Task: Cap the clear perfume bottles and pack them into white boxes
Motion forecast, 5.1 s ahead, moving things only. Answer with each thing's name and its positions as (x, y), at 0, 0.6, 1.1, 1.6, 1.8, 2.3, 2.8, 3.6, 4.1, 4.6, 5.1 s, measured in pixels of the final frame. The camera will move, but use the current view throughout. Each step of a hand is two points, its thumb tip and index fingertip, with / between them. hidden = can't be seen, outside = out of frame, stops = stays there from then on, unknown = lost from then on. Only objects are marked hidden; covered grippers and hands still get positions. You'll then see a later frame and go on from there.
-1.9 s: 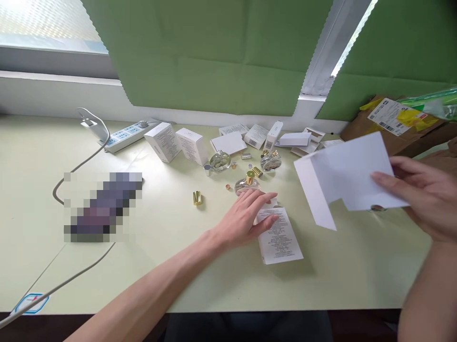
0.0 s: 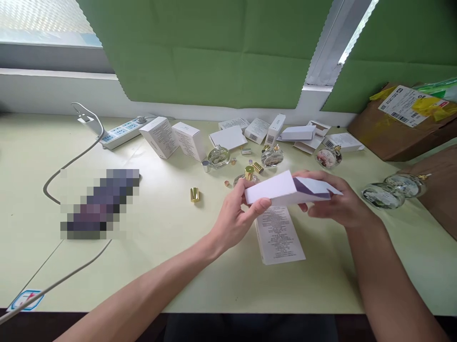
white folded cardboard insert: (289, 190) (335, 155) (317, 153) (331, 159) (325, 167) (318, 178) (315, 181) (289, 178) (283, 190) (280, 193) (285, 194)
white box with red flower picture: (279, 235) (284, 239) (281, 231) (287, 222) (288, 218) (289, 215) (285, 212) (280, 204) (280, 202) (281, 201) (284, 204)
left hand: (268, 200)/(257, 197) (280, 223)/(268, 220) (281, 227)/(293, 215) (279, 226)/(284, 220) (277, 221)/(280, 215) (276, 219)/(282, 210) (276, 215)/(275, 196) (269, 207)/(264, 176) (268, 208)/(272, 194) (268, 207)/(271, 197) (269, 213)/(278, 207)
right hand: (312, 209)/(297, 182) (350, 157)/(341, 158) (340, 162)/(321, 157) (353, 175)/(338, 161) (350, 179)/(339, 153) (347, 189)/(339, 181) (341, 191)/(329, 173) (300, 186)/(294, 160) (302, 183)/(294, 186) (291, 188)/(291, 184) (301, 186)/(309, 175)

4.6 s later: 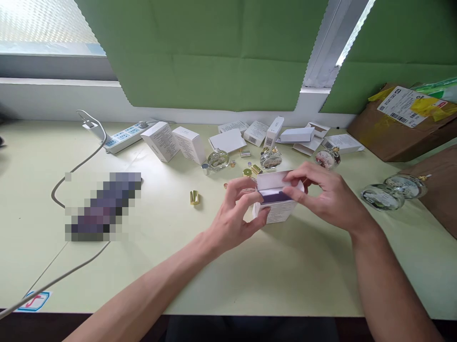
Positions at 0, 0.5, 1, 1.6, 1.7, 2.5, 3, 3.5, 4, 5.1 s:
white folded cardboard insert: (276, 197) (281, 198) (281, 202) (278, 197) (278, 196) (267, 184) hidden hidden hidden hidden
white box with red flower picture: (277, 204) (280, 207) (281, 206) (277, 203) (277, 203) (266, 196) (262, 199) stops
clear perfume bottle with gold cap: (247, 175) (247, 175) (247, 175) (245, 178) (245, 178) (298, 141) (263, 162) (263, 168) stops
left hand: (265, 210)/(267, 200) (266, 216)/(274, 210) (264, 217)/(272, 214) (257, 209)/(269, 205) (257, 209)/(269, 204) (251, 202)/(259, 196) (251, 200)/(255, 192) (250, 198)/(253, 189) stops
right hand: (287, 192)/(287, 188) (297, 190)/(304, 179) (253, 190)/(242, 171) (247, 186)/(237, 173) (247, 185)/(237, 173) (303, 143)/(306, 113) (275, 167)/(273, 142) (272, 171)/(270, 149) (270, 171)/(268, 154) (266, 174)/(261, 156)

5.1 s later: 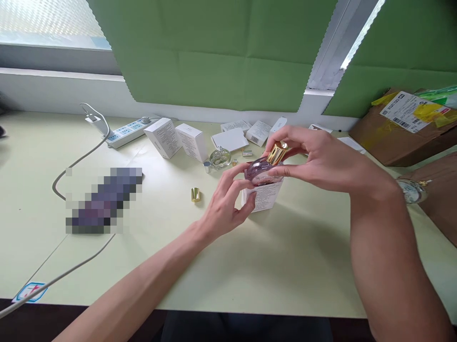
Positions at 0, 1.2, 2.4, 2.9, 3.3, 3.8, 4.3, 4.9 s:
white box with red flower picture: (262, 195) (261, 192) (258, 192) (255, 190) (253, 191) stops
clear perfume bottle with gold cap: (265, 168) (263, 176) (258, 175) (257, 173) (255, 175) stops
left hand: (253, 195)/(255, 187) (255, 193)/(255, 174) (254, 190)/(255, 178) (250, 189)/(248, 172) stops
right hand: (269, 173)/(264, 155) (268, 181)/(264, 174) (262, 177)/(256, 182) (268, 164)/(257, 164) (264, 172)/(253, 172) (263, 176)/(252, 179) (264, 169)/(254, 169) (262, 181)/(257, 190)

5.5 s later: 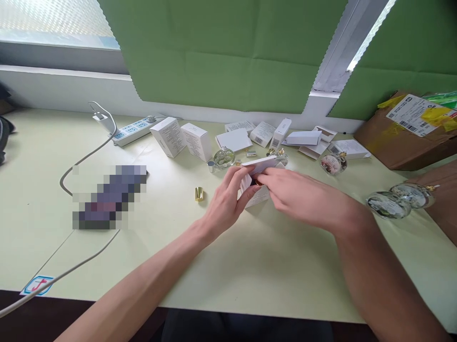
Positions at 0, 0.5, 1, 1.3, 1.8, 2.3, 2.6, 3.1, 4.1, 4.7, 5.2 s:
white box with red flower picture: (256, 189) (262, 186) (265, 187) (265, 189) (265, 189) (267, 190) (265, 189) stops
left hand: (256, 190)/(257, 170) (255, 191)/(253, 171) (253, 190)/(257, 172) (252, 189)/(256, 178) (254, 188)/(257, 167) (253, 188)/(259, 173) (252, 187)/(261, 173) (253, 187)/(255, 169) (255, 192)/(256, 185) (252, 185)/(254, 176) (251, 187)/(260, 184)
right hand: (278, 196)/(264, 199) (291, 161)/(287, 162) (285, 175)/(277, 180) (283, 176)/(279, 185) (285, 179)/(276, 182) (288, 179)/(286, 172) (284, 181)/(289, 186) (279, 182)/(287, 173) (285, 177)/(288, 163) (277, 184)/(274, 181) (277, 188)/(275, 188)

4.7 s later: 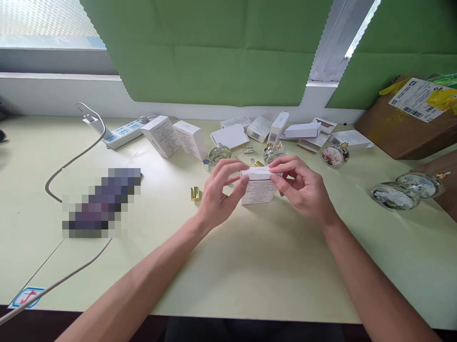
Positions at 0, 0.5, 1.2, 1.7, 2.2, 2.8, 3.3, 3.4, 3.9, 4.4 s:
white box with red flower picture: (258, 187) (259, 187) (260, 186) (276, 186) (277, 185) (278, 184) (278, 184) (279, 183) (278, 189) (188, 135)
left hand: (247, 182)/(249, 172) (247, 183)/(256, 181) (251, 188)/(256, 185) (257, 207)/(271, 177) (256, 200)/(271, 171) (254, 199)/(270, 169) (252, 197)/(264, 166) (251, 195)/(262, 169) (265, 205)/(265, 175) (191, 147)/(169, 129)
right hand: (274, 179)/(271, 176) (274, 183)/(271, 183) (271, 186)/(269, 186) (276, 187)/(270, 163) (285, 179)/(275, 167) (276, 187)/(274, 170) (277, 190)/(278, 160) (279, 186)/(280, 160) (280, 188)/(281, 156) (329, 145)/(327, 147)

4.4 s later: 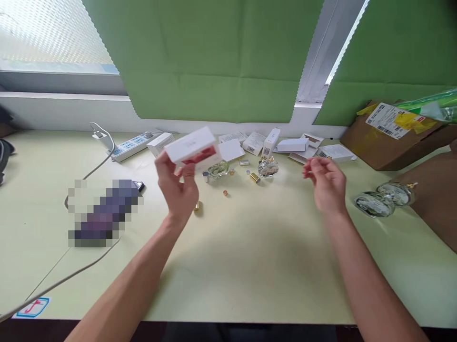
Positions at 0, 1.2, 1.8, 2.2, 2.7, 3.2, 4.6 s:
white box with red flower picture: (193, 153) (180, 164) stops
clear perfume bottle with pink label: hidden (322, 167) (295, 170) (266, 184) (249, 208) stops
white box with white flower picture: (271, 143) (271, 143) (271, 143) (271, 143) (271, 143) (271, 143) (291, 125)
left hand: (195, 163)/(177, 149) (182, 170)/(160, 152) (200, 172)/(182, 151) (244, 200)/(245, 177) (253, 202)/(236, 207) (260, 217)/(249, 208) (260, 218)/(250, 207)
right hand: (312, 161)/(312, 162) (317, 175)/(333, 165) (305, 171)/(310, 153) (278, 185)/(282, 160) (260, 209)/(256, 181) (299, 157)/(300, 139) (297, 138)/(303, 127)

